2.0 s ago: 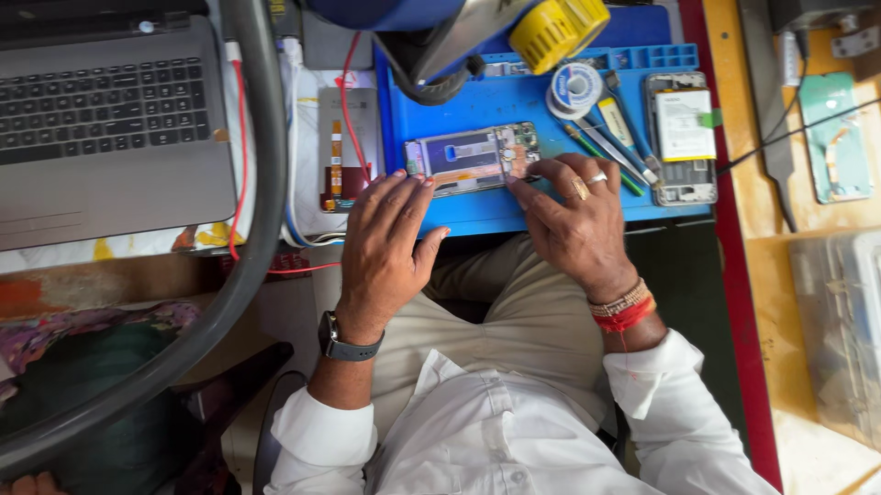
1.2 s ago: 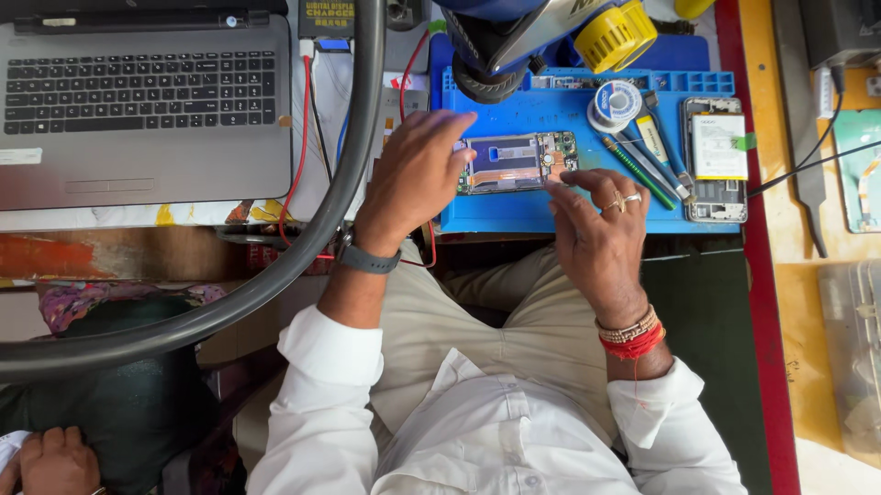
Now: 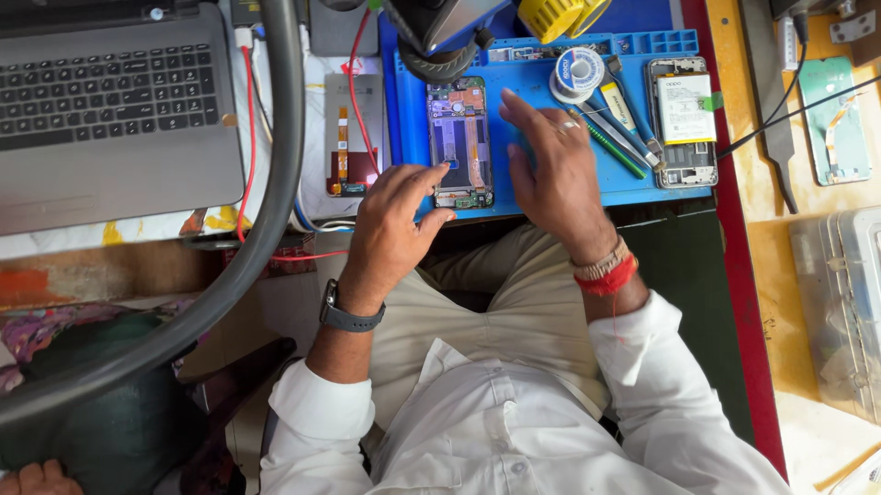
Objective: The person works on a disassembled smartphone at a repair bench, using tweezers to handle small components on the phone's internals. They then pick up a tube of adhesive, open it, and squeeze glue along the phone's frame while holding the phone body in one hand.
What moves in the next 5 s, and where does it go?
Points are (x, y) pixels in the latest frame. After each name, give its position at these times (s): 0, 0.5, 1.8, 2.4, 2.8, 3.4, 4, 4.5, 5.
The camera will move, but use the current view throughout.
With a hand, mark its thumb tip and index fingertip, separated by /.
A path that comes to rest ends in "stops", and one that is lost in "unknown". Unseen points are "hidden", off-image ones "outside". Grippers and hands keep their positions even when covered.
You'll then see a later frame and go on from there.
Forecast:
open smartphone frame with copper flex cable: (460, 143) (482, 129) (484, 124) (474, 121) stops
left hand: (451, 214)/(446, 166) (500, 205)/(495, 176) (502, 192)/(498, 181) (495, 202)/(501, 182) (503, 177)/(502, 165) (502, 163)/(511, 149) (504, 171)/(514, 152) stops
right hand: (513, 149)/(506, 96) (530, 196)/(543, 179) (526, 187)/(536, 174) (511, 194)/(510, 180) (514, 192)/(507, 178) (504, 197)/(504, 178) (507, 197)/(508, 180) stops

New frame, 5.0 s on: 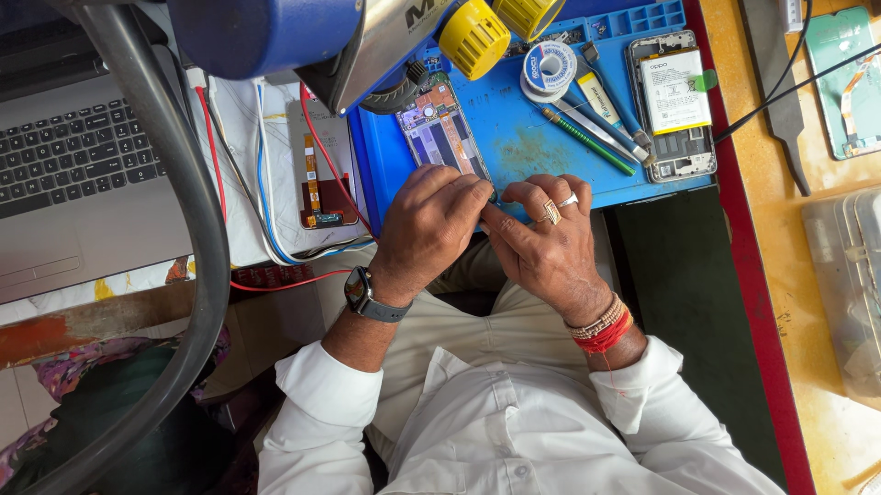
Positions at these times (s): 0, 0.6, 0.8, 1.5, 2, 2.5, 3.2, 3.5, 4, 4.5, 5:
left hand: (481, 199)/(487, 186) (476, 184)/(474, 164) (474, 182)/(472, 161) (465, 233)/(470, 215) (465, 229)/(467, 209) (451, 241)/(456, 214) (499, 224)/(486, 212) (499, 216)/(497, 204) (494, 211)/(491, 206) (489, 209)/(487, 203) (482, 199)/(480, 201)
right hand: (487, 223)/(485, 211) (484, 230)/(477, 206) (485, 228)/(477, 208) (486, 226)/(477, 209) (511, 219)/(490, 204) (516, 216)/(490, 201) (527, 204)/(507, 187) (515, 206)/(498, 189) (518, 203)/(497, 187) (520, 204)/(495, 187) (518, 210)/(493, 186)

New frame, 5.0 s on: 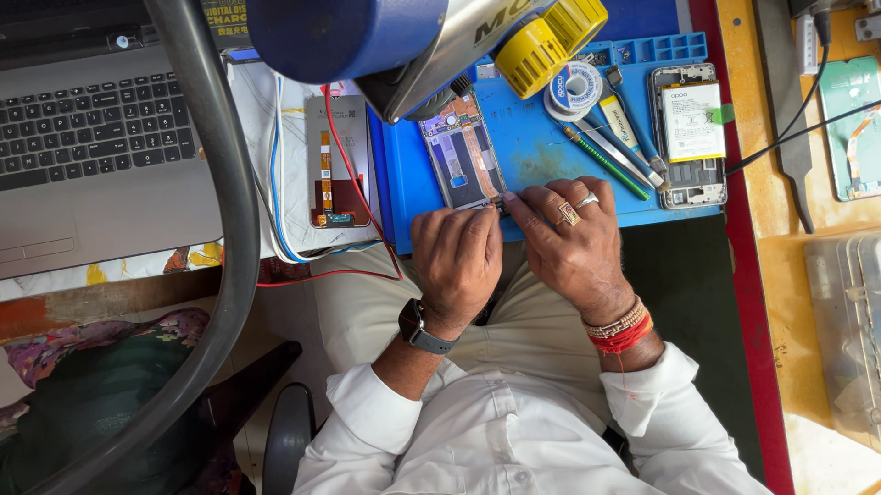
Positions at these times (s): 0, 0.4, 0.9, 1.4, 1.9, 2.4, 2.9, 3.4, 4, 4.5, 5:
left hand: (493, 208)/(493, 210) (488, 202)/(490, 199) (485, 203)/(484, 181) (484, 203)/(482, 178) (482, 206)/(479, 178) (482, 207)/(482, 180) (484, 209)/(480, 182) (485, 212)/(476, 189) (481, 233)/(474, 210) (483, 223)/(479, 212) (483, 213)/(479, 212)
right hand: (529, 221)/(507, 196) (523, 224)/(508, 194) (521, 231)/(510, 194) (523, 229)/(500, 197) (518, 236)/(501, 202) (515, 233)/(505, 214) (517, 220)/(499, 200) (513, 224)/(494, 203) (524, 214)/(493, 204) (523, 209)/(497, 203) (526, 208)/(500, 200)

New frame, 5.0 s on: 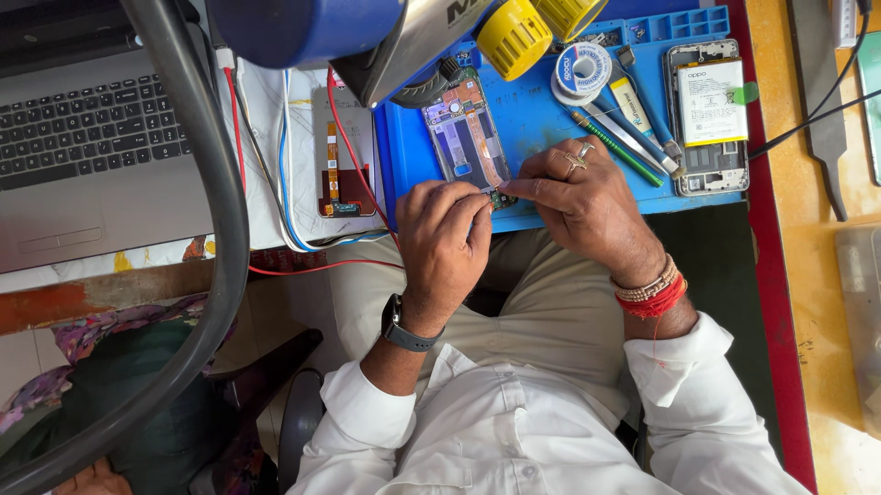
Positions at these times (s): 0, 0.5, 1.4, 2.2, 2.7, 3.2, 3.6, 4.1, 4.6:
open smartphone frame with copper flex cable: (465, 143) (466, 144) (464, 145) (466, 142) (466, 143) (463, 144) (465, 146) (467, 163) (482, 166)
left hand: (489, 201)/(484, 200) (488, 201)/(481, 199) (472, 216)/(476, 204) (481, 230)/(478, 225) (475, 201)/(470, 192) (491, 189)/(480, 178) (480, 169)/(473, 164) (466, 192)/(460, 178) (521, 224)/(536, 154)
right hand: (534, 196)/(506, 187) (534, 194)/(506, 184) (525, 204)/(496, 189) (523, 200)/(499, 189) (524, 200)/(497, 189) (532, 201)/(501, 190) (460, 235)/(521, 162) (501, 223)/(529, 122) (555, 189)/(559, 173)

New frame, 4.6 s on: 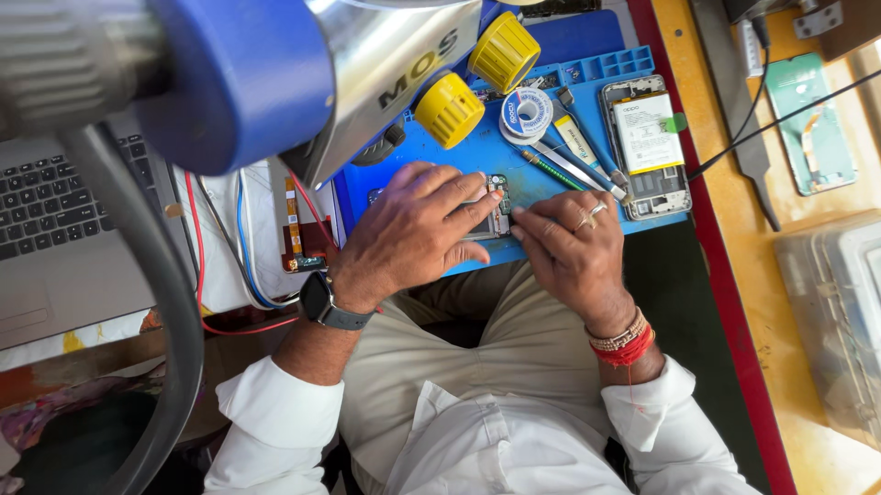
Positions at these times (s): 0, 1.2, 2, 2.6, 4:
right hand: (516, 226)/(518, 212) (504, 225)/(503, 199) (506, 231)/(509, 203) (502, 233)/(509, 203) (499, 233)/(508, 199)

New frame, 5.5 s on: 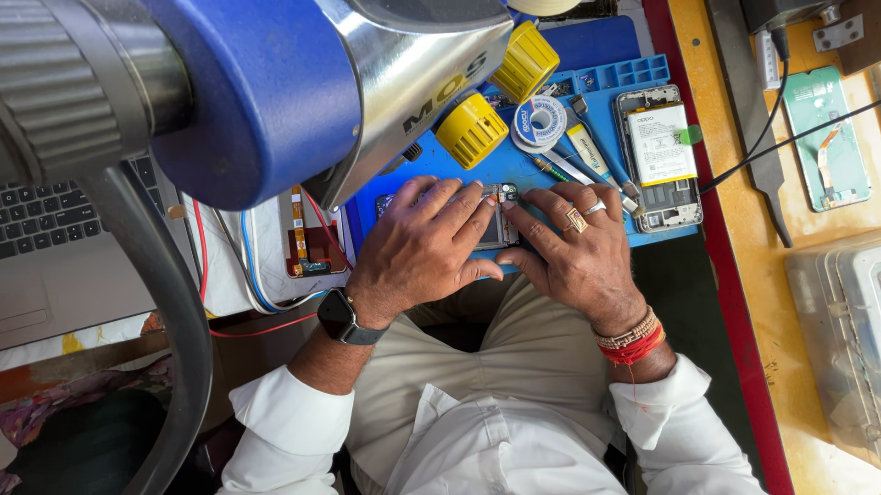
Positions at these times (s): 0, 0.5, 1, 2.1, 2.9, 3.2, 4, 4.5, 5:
metal tweezers: (578, 176) (578, 176) (578, 176) (586, 173) (602, 195) (577, 183) (584, 193) (581, 216) (581, 222)
left hand: (500, 277)/(489, 198) (504, 275)/(490, 199) (489, 256)/(484, 200) (480, 259)/(487, 184) (502, 269)/(492, 195) (506, 274)/(504, 205) (505, 275)/(498, 215) (503, 276)/(503, 213) (506, 277)/(506, 211)
right hand: (495, 258)/(507, 206) (493, 256)/(507, 210) (554, 192)/(562, 181) (595, 180)/(609, 181) (581, 195)/(596, 183) (546, 188)/(558, 179) (544, 201)/(561, 192) (540, 212)/(560, 204) (542, 216)/(564, 210)

